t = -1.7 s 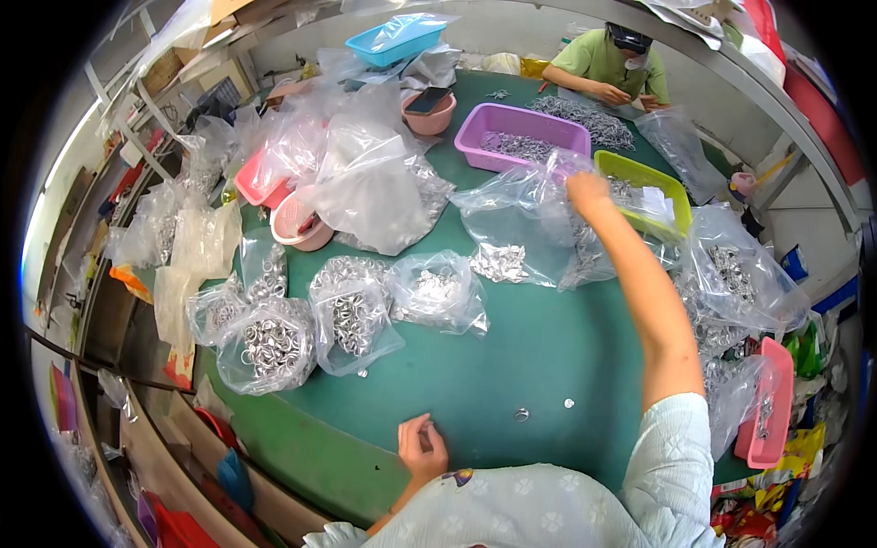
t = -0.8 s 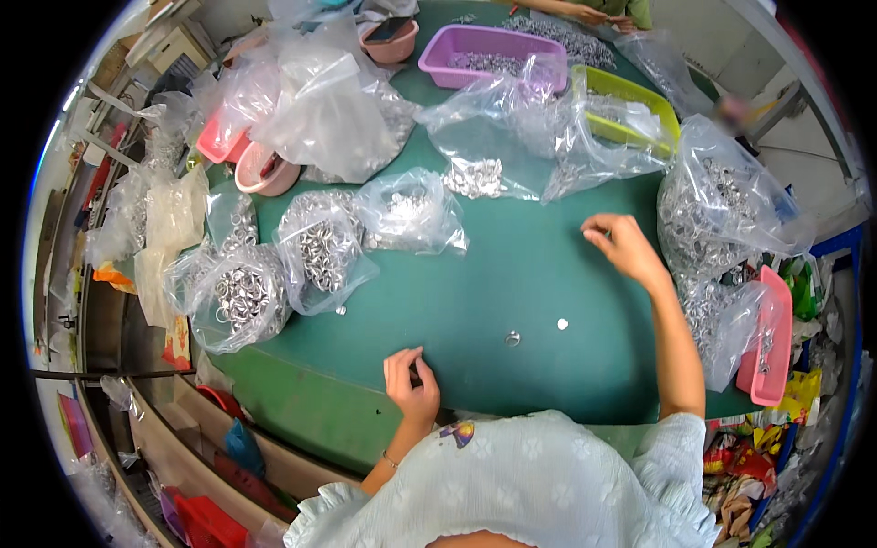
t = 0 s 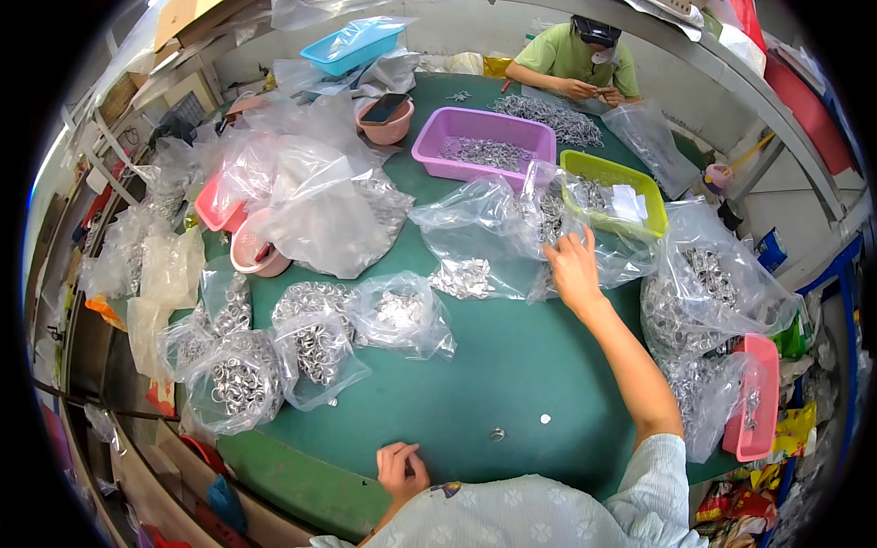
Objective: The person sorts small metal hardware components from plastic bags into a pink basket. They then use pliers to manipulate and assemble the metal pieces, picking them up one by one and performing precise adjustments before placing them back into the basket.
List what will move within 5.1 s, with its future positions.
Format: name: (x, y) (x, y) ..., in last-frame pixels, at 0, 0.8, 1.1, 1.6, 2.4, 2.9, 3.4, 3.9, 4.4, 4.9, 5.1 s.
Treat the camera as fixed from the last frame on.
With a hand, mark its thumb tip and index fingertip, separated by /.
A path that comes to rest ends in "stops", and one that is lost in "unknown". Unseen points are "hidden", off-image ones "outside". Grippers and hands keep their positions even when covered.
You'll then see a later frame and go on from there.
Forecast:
crumpled clear bag with small metal parts: (582, 230) (568, 242) stops
single metal ring: (497, 434) (497, 434) (496, 429) (325, 391) hidden hidden hidden hidden hidden hidden hidden
small shiny disc: (545, 419) (545, 419) hidden hidden hidden hidden (429, 423) hidden hidden hidden hidden
small clear bag of metal hardware: (702, 400) (702, 400) (702, 400) (702, 400) (702, 400) (702, 400) (702, 400) (702, 400) (702, 400) (676, 414) (673, 393)
left hand: (410, 455)/(414, 448) (426, 448)/(425, 436) (499, 431)/(495, 426) (329, 391)/(328, 384) (350, 422)/(349, 415) (466, 457)/(490, 457) (427, 418)/(431, 393) (382, 298)/(391, 279) (439, 506)/(451, 490) (445, 468)/(442, 450) (489, 515)/(502, 498)
right hand: (560, 258)/(547, 247) (547, 426)/(552, 415) (548, 414)/(547, 411) (550, 418)/(543, 414) (540, 430)/(531, 416) (490, 471)/(478, 463) (529, 464)/(522, 461) (529, 463)/(523, 459) (501, 512)/(497, 497) (670, 437)/(699, 429) (664, 398)/(684, 392)

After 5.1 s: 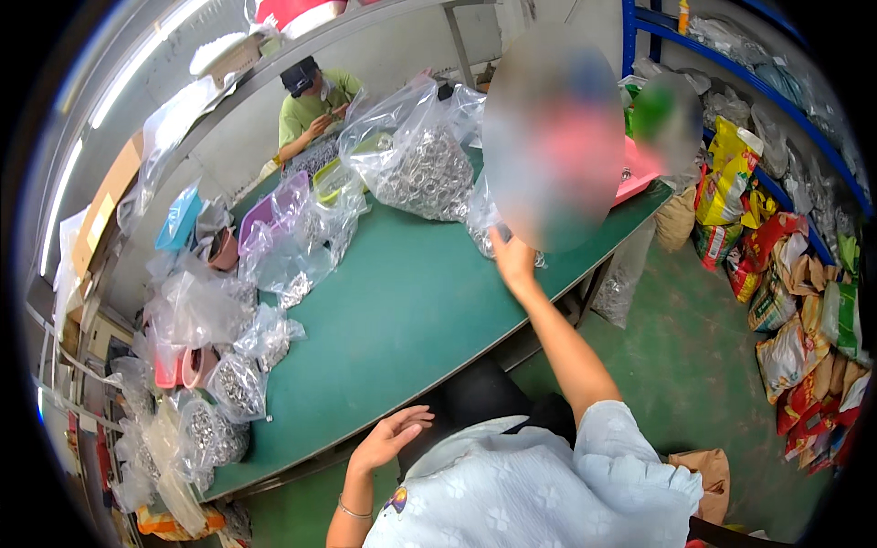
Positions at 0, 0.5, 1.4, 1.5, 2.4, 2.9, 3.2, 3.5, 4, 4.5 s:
bunch of metal rings: hidden (551, 219) (543, 254) (527, 273) (479, 297) (438, 314) (438, 320) (458, 320) stops
left hand: (420, 427)/(427, 409) (472, 255)/(452, 226) (512, 285)/(517, 275) (508, 283)/(515, 274) (456, 303)/(461, 294) (443, 308)/(445, 294) (444, 316)/(446, 303) (466, 323)/(467, 303) (460, 311)/(461, 299) (470, 308)/(468, 306)
right hand: (489, 233)/(502, 213) (557, 225)/(556, 213) (556, 243)/(549, 242) (540, 264)/(531, 263) (483, 294)/(475, 286) (400, 99)/(398, 93) (537, 168)/(540, 175) (505, 233)/(513, 213) (549, 237)/(554, 230) (478, 299)/(475, 292)

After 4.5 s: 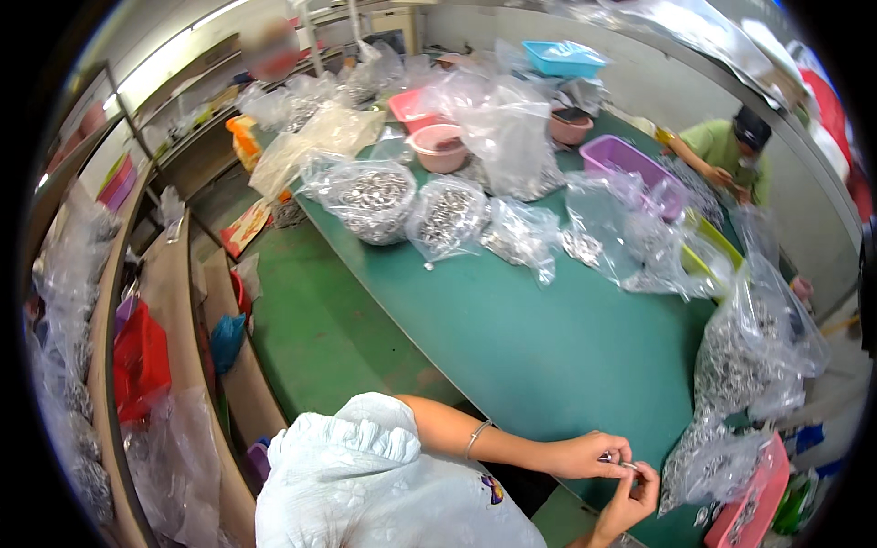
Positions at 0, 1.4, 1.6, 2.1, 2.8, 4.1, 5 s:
clear bag with a few flat metal pieces: (603, 226) (603, 226) (603, 226) (617, 210) (634, 214) (641, 237) (641, 237)
bunch of metal rings: (610, 458) (451, 325) (474, 359) (472, 366) (474, 369) (576, 418) (467, 256)
left hand: (624, 475)/(624, 465) (474, 326)/(479, 301) (491, 357)/(496, 334) (487, 359)/(492, 340) (488, 359)/(495, 349) (575, 409)/(584, 416) (472, 261)/(476, 244)
right hand: (630, 470)/(637, 466) (605, 390)/(608, 383) (610, 304)/(631, 285) (654, 205)/(651, 205) (667, 220)/(663, 220) (582, 424)/(587, 418) (591, 442)/(589, 436)

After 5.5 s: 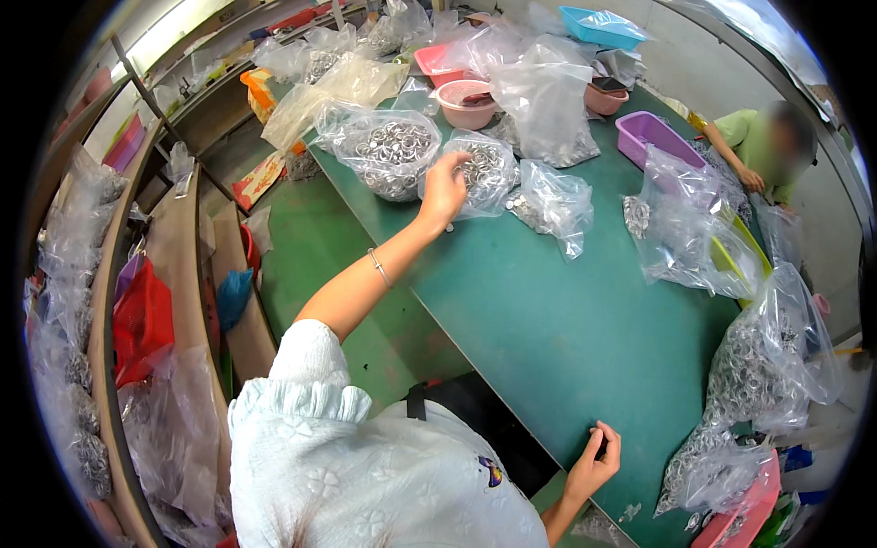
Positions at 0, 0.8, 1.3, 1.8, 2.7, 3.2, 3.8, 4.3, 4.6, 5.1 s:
clear bag with a few flat metal pieces: (674, 226) (674, 226) (674, 226) (674, 226) (674, 226) (674, 226) (672, 217) (666, 184) (676, 170) (682, 220)
left hand: (462, 175)/(469, 157) (465, 175)/(467, 163) (469, 169)/(476, 161) (467, 161)/(473, 156) (442, 146)/(448, 130) (521, 231)/(542, 215) (569, 219)/(573, 186) (616, 211)/(607, 175) (631, 206)/(630, 233) (628, 191)/(632, 199)
right hand: (601, 431)/(598, 426) (599, 431)/(597, 425) (596, 431)/(594, 426) (596, 432)/(594, 426) (596, 430)/(594, 424) (595, 429)/(594, 423) (669, 240)/(693, 234) (683, 193)/(677, 189) (714, 175)/(705, 171) (723, 250)/(715, 244)

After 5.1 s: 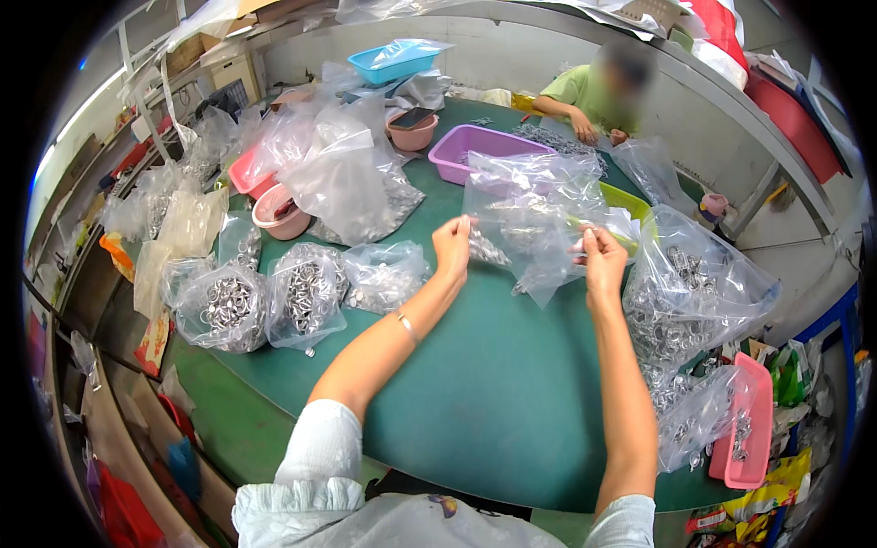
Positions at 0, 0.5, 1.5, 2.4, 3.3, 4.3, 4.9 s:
large cloudy bag of metal parts: (349, 185) (349, 185) (349, 185) (349, 185) (349, 185) (382, 165) (418, 172)
left hand: (466, 221)/(474, 225) (477, 206)/(462, 198) (473, 209)/(471, 200) (484, 233)/(472, 222) (341, 375)/(319, 351) (331, 385)/(319, 370) (333, 391)/(323, 374)
right hand: (583, 230)/(574, 229) (573, 264)/(597, 266) (527, 259)/(556, 246) (557, 274)/(580, 269) (407, 452)/(390, 430) (442, 136)/(441, 136) (446, 189)/(472, 185)

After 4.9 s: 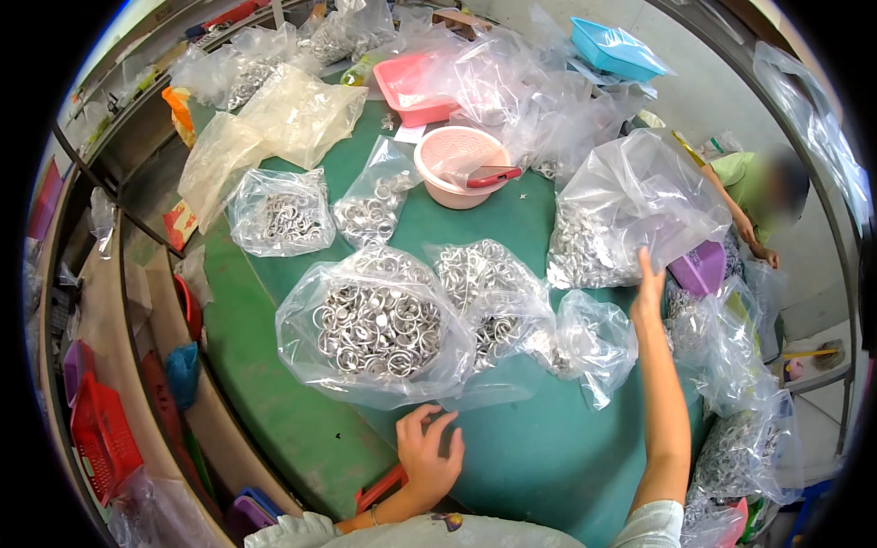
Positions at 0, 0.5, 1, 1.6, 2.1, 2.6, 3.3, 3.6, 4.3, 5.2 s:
small clear bag of metal hardware: (713, 523) (713, 523) (713, 523) (713, 523) (713, 523) (713, 523) (686, 542) outside (691, 547) outside
left hand: (457, 433)/(455, 416) (450, 438)/(444, 418) (426, 417)/(422, 396) (618, 490)/(642, 458) (753, 390)/(741, 376) (774, 400)/(772, 380) (682, 520)/(679, 518) (702, 527)/(706, 525) (702, 514)/(702, 505) outside
right hand: (644, 247)/(654, 247) (599, 255)/(613, 254) (612, 478)/(620, 463) (755, 476)/(759, 483) (772, 483)/(769, 478) (761, 504)/(766, 493) outside/(696, 544) outside/(721, 547) outside outside

